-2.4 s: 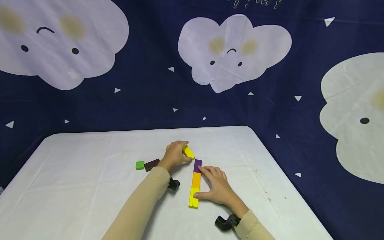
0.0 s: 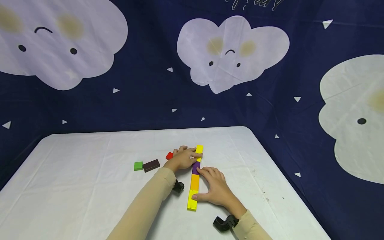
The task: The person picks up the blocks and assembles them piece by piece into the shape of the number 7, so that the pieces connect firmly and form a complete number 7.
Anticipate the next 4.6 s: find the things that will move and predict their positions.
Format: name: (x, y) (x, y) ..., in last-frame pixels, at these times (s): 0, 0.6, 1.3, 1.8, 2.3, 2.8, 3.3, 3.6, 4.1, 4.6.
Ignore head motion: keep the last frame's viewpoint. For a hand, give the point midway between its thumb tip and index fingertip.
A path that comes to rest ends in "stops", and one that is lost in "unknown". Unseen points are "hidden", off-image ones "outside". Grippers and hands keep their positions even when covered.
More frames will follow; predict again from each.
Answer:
left hand: (200, 157) (198, 158) (198, 158) (198, 159) (198, 159) (194, 159) (196, 177) (198, 193) (199, 210) (198, 210)

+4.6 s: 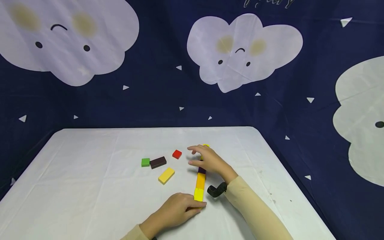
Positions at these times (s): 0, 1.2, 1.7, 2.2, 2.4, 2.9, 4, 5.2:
small red block: (177, 154) (176, 154) (181, 151) (196, 140) (199, 140) (204, 140) (204, 140) hidden
right hand: (189, 156) (175, 155) (182, 151) (196, 141) (199, 140) (205, 140) (204, 140) (191, 139)

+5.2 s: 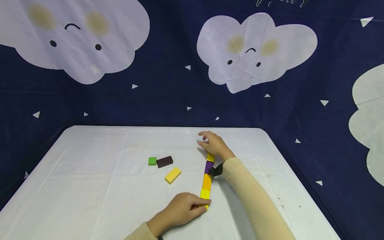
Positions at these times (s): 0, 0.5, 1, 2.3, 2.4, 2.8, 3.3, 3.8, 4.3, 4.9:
dark brown rectangular block: (164, 162) (164, 162) (164, 162) (169, 160) (170, 160) (178, 150) (196, 141) (200, 141) stops
right hand: (198, 139) (177, 145) (166, 156) (168, 160) (169, 160) (178, 149) (197, 140) (201, 140) (204, 140) (205, 140)

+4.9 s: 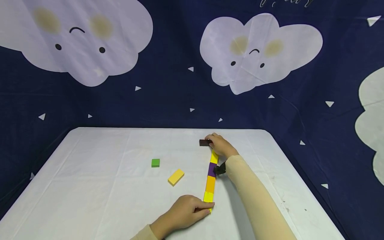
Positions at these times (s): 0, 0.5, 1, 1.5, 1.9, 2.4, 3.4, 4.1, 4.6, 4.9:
pale yellow rectangular block: (176, 177) (176, 177) (176, 177) (176, 177) (176, 177) (176, 177) (176, 177) (175, 176) (181, 162) (186, 148)
right hand: (208, 142) (209, 142) (208, 142) (209, 142) (209, 142) (196, 148) (177, 177) (176, 178) (180, 163) (185, 150)

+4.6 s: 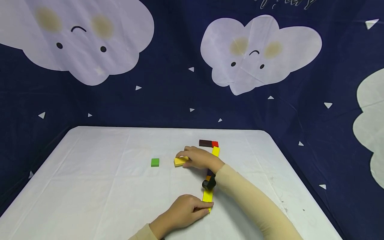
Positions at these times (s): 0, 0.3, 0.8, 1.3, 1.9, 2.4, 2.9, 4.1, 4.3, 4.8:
pale yellow rectangular block: (181, 161) (186, 148) (191, 141) (191, 142) stops
right hand: (180, 163) (185, 150) (190, 142) (191, 143) (194, 143) (196, 144) (198, 146) (158, 159) (156, 163) (155, 165)

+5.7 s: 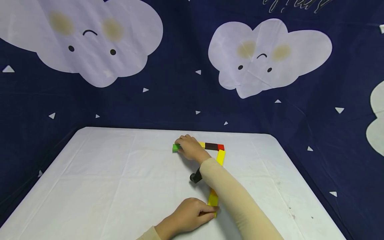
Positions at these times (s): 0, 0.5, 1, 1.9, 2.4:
small green block: (176, 148) (183, 146) (184, 145) (188, 144) (189, 144)
right hand: (177, 148) (185, 146) (188, 144) (193, 145) (193, 143)

